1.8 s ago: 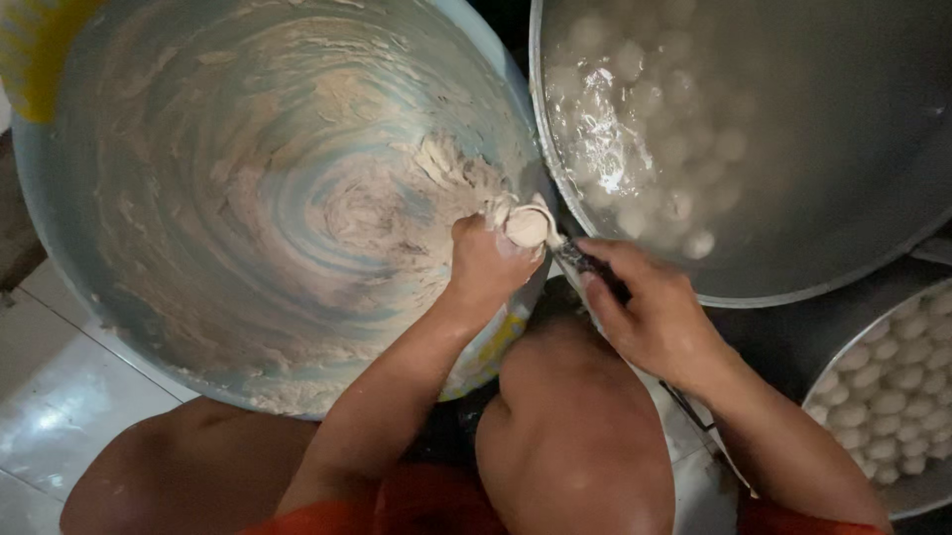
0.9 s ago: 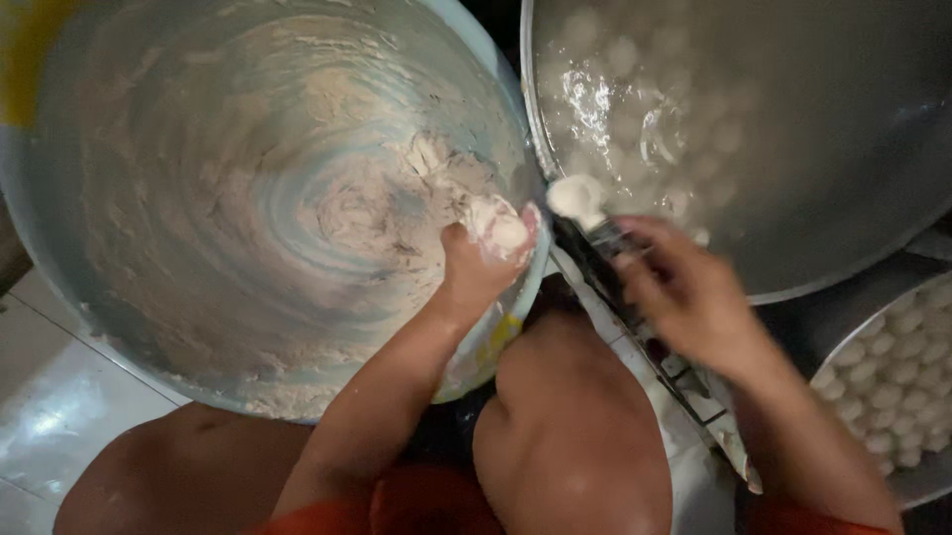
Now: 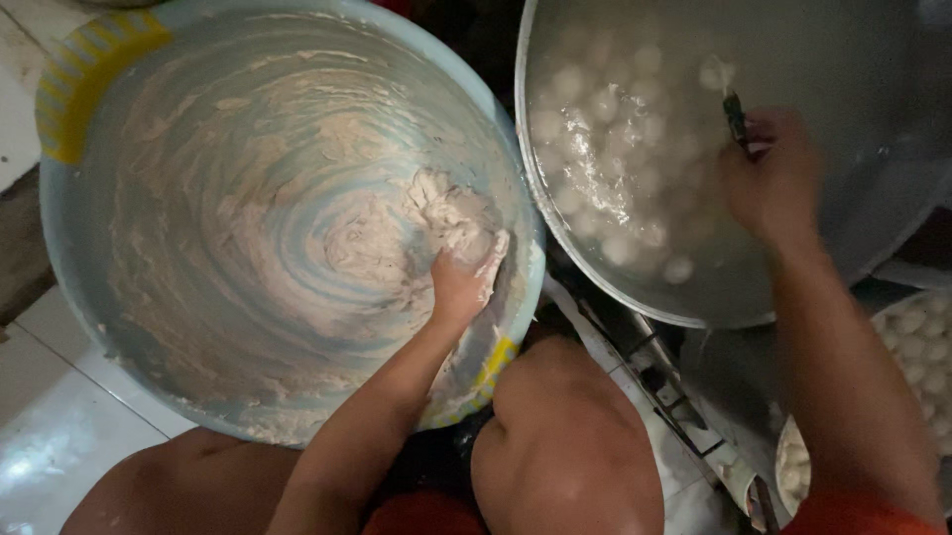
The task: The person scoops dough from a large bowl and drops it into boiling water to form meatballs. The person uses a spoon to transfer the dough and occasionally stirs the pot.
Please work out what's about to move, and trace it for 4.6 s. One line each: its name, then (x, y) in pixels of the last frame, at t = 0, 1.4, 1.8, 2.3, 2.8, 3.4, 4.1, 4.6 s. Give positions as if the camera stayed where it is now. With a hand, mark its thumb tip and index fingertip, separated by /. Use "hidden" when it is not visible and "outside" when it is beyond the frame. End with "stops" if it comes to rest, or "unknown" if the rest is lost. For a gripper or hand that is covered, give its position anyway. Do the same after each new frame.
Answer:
white spoon with black handle: (730, 101) (660, 177) (541, 259) (589, 83) (537, 228) (635, 75) (552, 230) (578, 180)
handful of pale meatball dough: (470, 242) (479, 246) (497, 234) (465, 224) (489, 219) (450, 219) (489, 234) (458, 221)
left hand: (498, 245)/(477, 235) (509, 239)/(505, 240) (525, 245)/(518, 247) (499, 226)/(483, 231) (514, 219)/(503, 217) (466, 226)/(459, 221) (526, 233)/(515, 226) (484, 229)/(481, 222)
right hand: (736, 141)/(755, 117) (692, 228)/(680, 197) (570, 290)/(554, 252) (607, 131)/(612, 91) (574, 266)/(567, 229) (653, 125)/(653, 103) (587, 269)/(577, 227) (614, 216)/(601, 183)

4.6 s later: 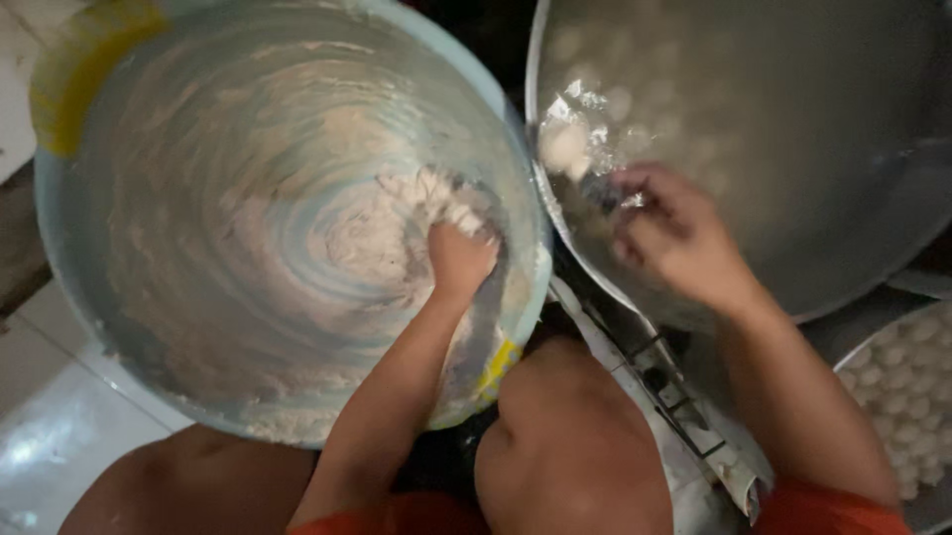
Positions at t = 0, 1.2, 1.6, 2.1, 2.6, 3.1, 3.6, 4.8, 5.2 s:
white spoon with black handle: (588, 178) (663, 166) (822, 113) (563, 274) (654, 218) (583, 274) (578, 285) (556, 300) (702, 259)
handful of pale meatball dough: (463, 217) (368, 222) (468, 238) (509, 254) (462, 233) (498, 257) (461, 202) (514, 253) (465, 239)
left hand: (489, 226)/(486, 218) (426, 220)/(409, 228) (487, 247)/(481, 238) (535, 266)/(529, 256) (488, 231)/(482, 239) (533, 257)/(533, 257) (490, 243)/(485, 238) (536, 279)/(527, 266) (499, 251)/(492, 251)
right hand: (624, 216)/(611, 182) (682, 224)/(673, 188) (808, 159)/(807, 151) (584, 314)/(572, 256) (667, 270)/(670, 212) (610, 314)/(594, 260) (612, 327)/(593, 283) (587, 329)/(567, 294) (710, 297)/(719, 258)

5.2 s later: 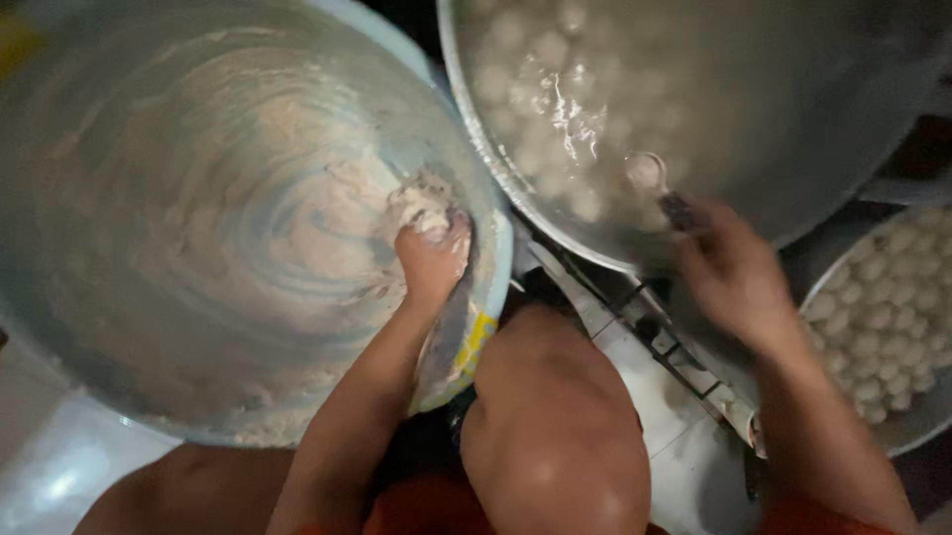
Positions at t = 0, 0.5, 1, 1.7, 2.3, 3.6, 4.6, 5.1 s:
white spoon with black handle: (665, 199) (536, 244) (597, 228) (567, 236) (616, 211) (664, 157) (520, 255) (681, 137)
handful of pale meatball dough: (428, 217) (485, 233) (405, 211) (470, 239) (420, 207) (406, 198) (476, 216) (432, 212)
left hand: (465, 223)/(459, 225) (507, 236)/(504, 238) (434, 218)/(428, 239) (502, 230)/(491, 243) (453, 208)/(444, 209) (425, 178)/(414, 188) (495, 236)/(498, 222) (458, 207)/(452, 214)
right hand: (677, 237)/(683, 196) (568, 282)/(554, 235) (626, 259)/(610, 227) (606, 273)/(593, 240) (642, 247)/(626, 212) (682, 212)/(679, 173) (551, 283)/(532, 248) (692, 175)/(703, 130)

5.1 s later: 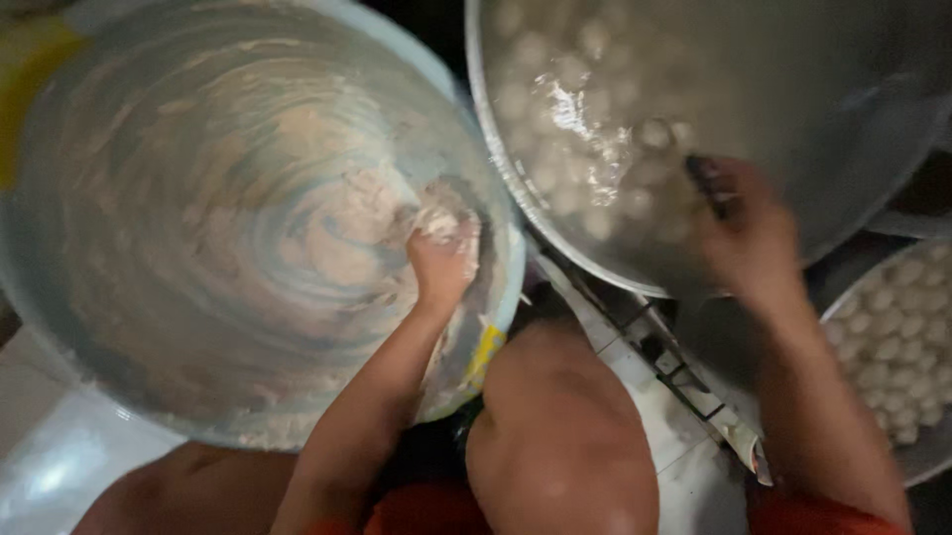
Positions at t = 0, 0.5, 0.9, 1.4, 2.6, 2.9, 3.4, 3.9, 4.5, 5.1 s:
white spoon with black handle: (693, 160) (540, 265) (630, 200) (809, 98) (710, 93) (627, 186) (531, 250) (713, 57) (520, 242) (698, 34)
handful of pale meatball dough: (443, 223) (500, 241) (372, 225) (459, 230) (456, 230) (467, 232) (456, 204) (452, 213) (479, 216) (448, 211)
left hand: (469, 219)/(463, 226) (519, 252)/(510, 237) (406, 253)/(394, 257) (476, 218)/(478, 221) (478, 216)/(474, 226) (499, 220)/(484, 235) (493, 230)/(484, 225) (475, 212)/(478, 207) (504, 232)/(498, 223) (476, 204)/(454, 180)
right hand: (704, 199)/(716, 155) (566, 295)/(552, 248) (661, 249)/(646, 207) (810, 153)/(822, 147) (720, 122)/(725, 92) (665, 233)/(642, 197) (570, 275)/(545, 246) (720, 91)/(727, 70) (548, 269)/(528, 241) (710, 80)/(727, 55)

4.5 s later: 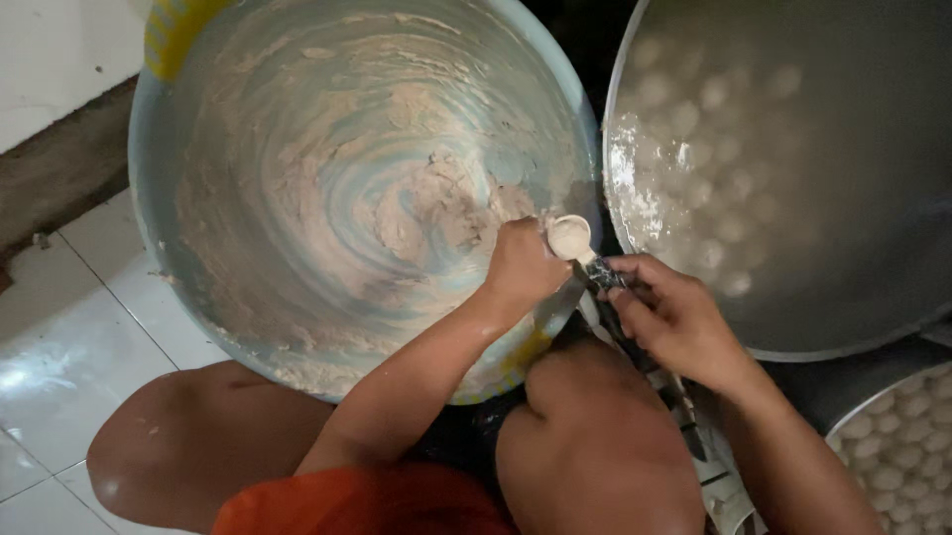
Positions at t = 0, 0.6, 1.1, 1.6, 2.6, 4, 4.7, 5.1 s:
white spoon with black handle: (592, 263) (800, 122) (609, 255) (653, 236) (590, 273) (609, 260) (648, 249) (588, 276)
handful of pale meatball dough: (549, 230) (517, 219) (549, 239) (501, 211) (538, 225) (510, 204) (547, 234) (546, 238)
left hand: (569, 252)/(565, 242) (545, 219)/(529, 192) (580, 242)/(569, 240) (532, 205)/(523, 218) (549, 251)/(543, 247) (543, 225)/(533, 199) (583, 236)/(569, 243) (548, 264)/(544, 252)
right hand: (613, 295)/(600, 264) (801, 165)/(821, 148) (634, 296)/(632, 259) (683, 266)/(668, 239) (618, 304)/(600, 272) (644, 294)/(625, 262) (682, 290)/(673, 252) (618, 306)/(601, 281)

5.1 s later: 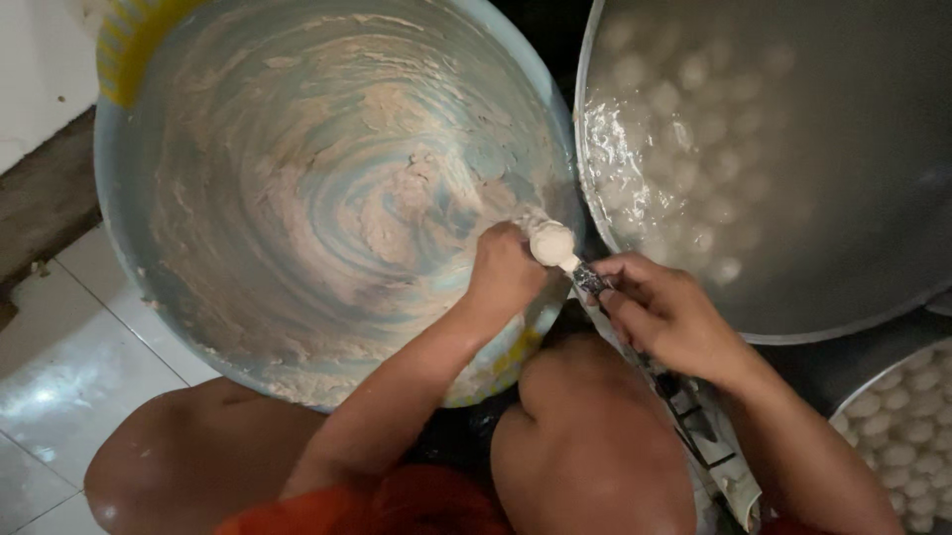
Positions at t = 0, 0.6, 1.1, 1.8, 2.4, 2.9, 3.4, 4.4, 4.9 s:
white spoon with black handle: (576, 269) (860, 115) (594, 261) (781, 129) (588, 267) (823, 151) (836, 172) (840, 173) (818, 209)
handful of pale meatball dough: (534, 230) (526, 224) (545, 240) (522, 233) (544, 239) (446, 291) (531, 223) (501, 218) (384, 195)
left hand: (538, 257)/(533, 245) (538, 185)/(546, 216) (569, 249)/(555, 231) (532, 213)/(542, 228) (571, 249)/(561, 241) (469, 286)/(460, 292) (551, 237)/(554, 223) (517, 195)/(511, 197) (418, 207)/(416, 196)
right hand: (607, 297)/(589, 273) (858, 171)/(875, 156) (617, 299)/(611, 252) (785, 171)/(807, 138) (617, 303)/(609, 265) (808, 207)/(829, 177) (812, 237)/(816, 237) (841, 212)/(855, 195) (819, 247)/(834, 222)

